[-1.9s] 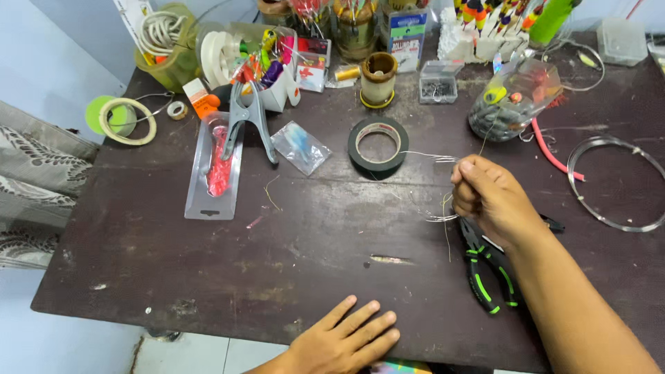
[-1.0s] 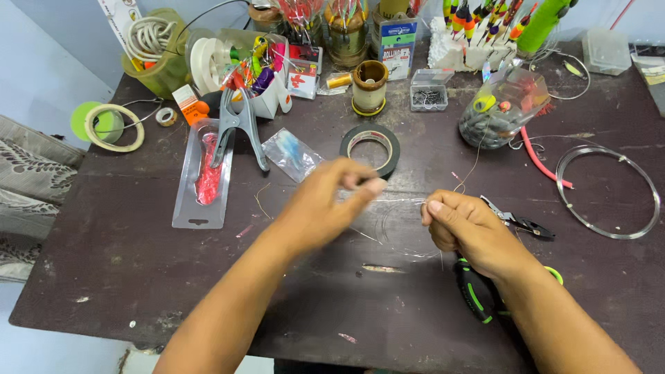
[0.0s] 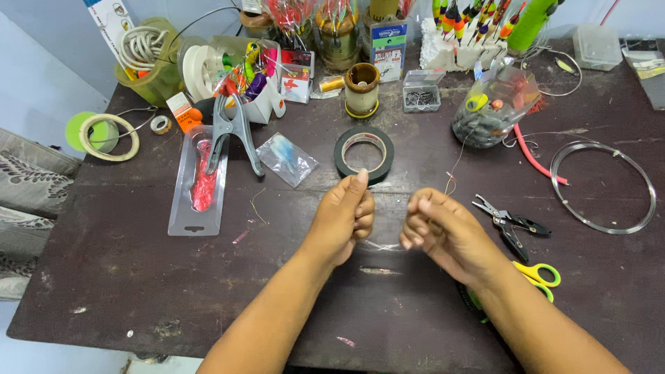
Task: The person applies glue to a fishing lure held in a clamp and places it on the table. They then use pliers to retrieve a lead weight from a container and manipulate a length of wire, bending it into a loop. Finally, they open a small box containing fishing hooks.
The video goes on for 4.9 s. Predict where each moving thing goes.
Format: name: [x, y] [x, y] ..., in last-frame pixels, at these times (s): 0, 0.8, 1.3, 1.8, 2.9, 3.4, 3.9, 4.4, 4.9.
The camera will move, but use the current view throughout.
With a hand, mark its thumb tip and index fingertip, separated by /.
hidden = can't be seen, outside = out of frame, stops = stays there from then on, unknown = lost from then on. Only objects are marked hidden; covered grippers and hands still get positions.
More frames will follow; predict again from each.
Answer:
thin silver wire loop: [387, 216] [404, 212] [401, 213] [401, 220] [444, 206] [442, 216] [396, 228] [390, 240] [386, 238]
left hand: [364, 168]/[358, 195] [369, 179]/[373, 213] [371, 179]/[367, 214] [367, 180]/[343, 194] [354, 184]/[327, 201] [266, 154]/[265, 178] [354, 194]/[360, 211] [360, 212]/[354, 221] [331, 192]/[334, 171]
right hand: [420, 198]/[409, 204] [431, 193]/[421, 210] [430, 193]/[421, 212] [425, 196]/[418, 214] [467, 200]/[481, 224] [457, 190]/[454, 209] [422, 196]/[411, 211] [403, 220]/[399, 205] [410, 208]/[411, 188]

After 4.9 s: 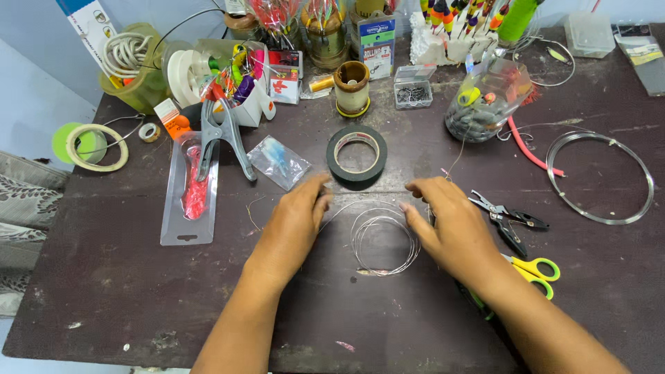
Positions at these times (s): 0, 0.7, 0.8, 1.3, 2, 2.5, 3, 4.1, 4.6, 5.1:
swivel packet with green header: [377, 56] [377, 56] [377, 56] [383, 57] [392, 52] [371, 44] [397, 106] [378, 115] [384, 119] [381, 125]
left hand: [324, 196]/[326, 174] [320, 217]/[320, 198] [321, 220]/[320, 202] [323, 229]/[323, 209] [320, 225]/[318, 222] [340, 241]/[331, 238] [329, 226]/[326, 232] [339, 138]/[355, 138] [342, 119]/[347, 99] [362, 135]/[374, 118]
right hand: [405, 208]/[405, 188] [390, 49]/[405, 46] [387, 50]/[406, 43] [394, 46]/[403, 44] [407, 39]/[405, 40] [407, 26]/[421, 49] [432, 90]/[435, 88] [433, 111]/[407, 140] [425, 112]/[416, 124] [418, 112]/[410, 123]

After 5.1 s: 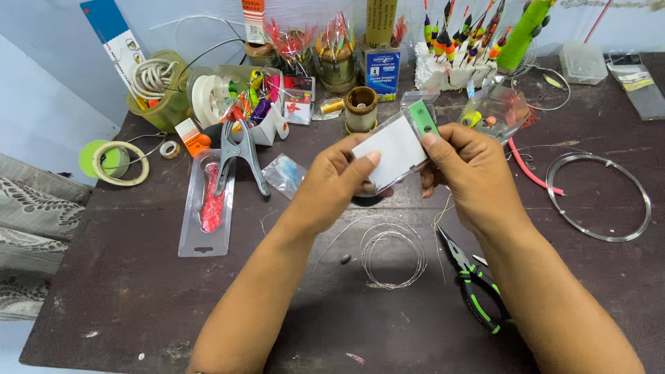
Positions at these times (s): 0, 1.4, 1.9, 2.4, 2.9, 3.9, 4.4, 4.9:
swivel packet with green header: [394, 149] [375, 153] [376, 153] [375, 154] [375, 158] [374, 159] [378, 163] [380, 165]
left hand: [375, 156]/[385, 141] [371, 148]/[385, 141] [357, 138]/[384, 138] [377, 148]/[385, 138] [363, 142]/[382, 141] [382, 150]/[383, 151] [374, 148]/[385, 155] [376, 151]/[390, 159]
right hand: [425, 136]/[418, 146] [413, 158]/[406, 142] [409, 165]/[400, 155] [413, 161]/[401, 152] [414, 165]/[404, 159] [410, 162]/[399, 159] [419, 163]/[400, 168] [428, 157]/[404, 159]

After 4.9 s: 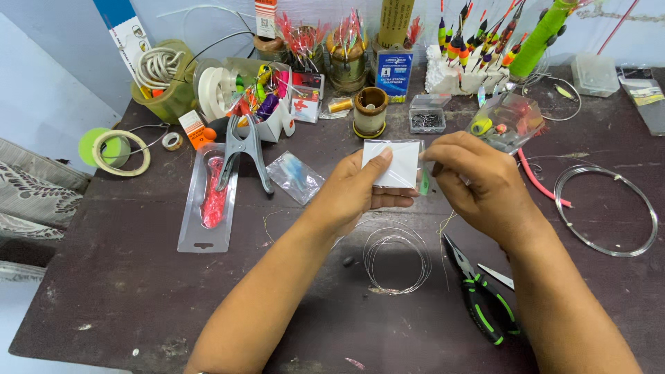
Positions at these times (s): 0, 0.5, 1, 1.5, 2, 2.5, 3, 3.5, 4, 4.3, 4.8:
swivel packet with green header: [394, 165] [389, 167] [376, 155] [361, 158] [355, 161] [353, 170] [351, 172] [357, 176] [353, 176] [355, 176] [360, 169]
left hand: [390, 151]/[403, 159] [366, 138]/[395, 149] [327, 131]/[381, 118] [294, 154]/[355, 120] [294, 153]/[357, 130] [305, 159]/[357, 142] [312, 161]/[355, 145] [341, 152]/[357, 148] [346, 159]/[356, 149] [337, 159]/[351, 146] [349, 161]/[354, 148]
right hand: [444, 159]/[420, 160] [425, 179]/[400, 169] [400, 172]/[395, 154] [376, 175]/[376, 165] [368, 184]/[368, 174] [369, 186]/[369, 178] [366, 187]/[367, 174] [371, 197]/[364, 186] [369, 192]/[367, 187] [401, 172]/[400, 167] [402, 176]/[395, 178]

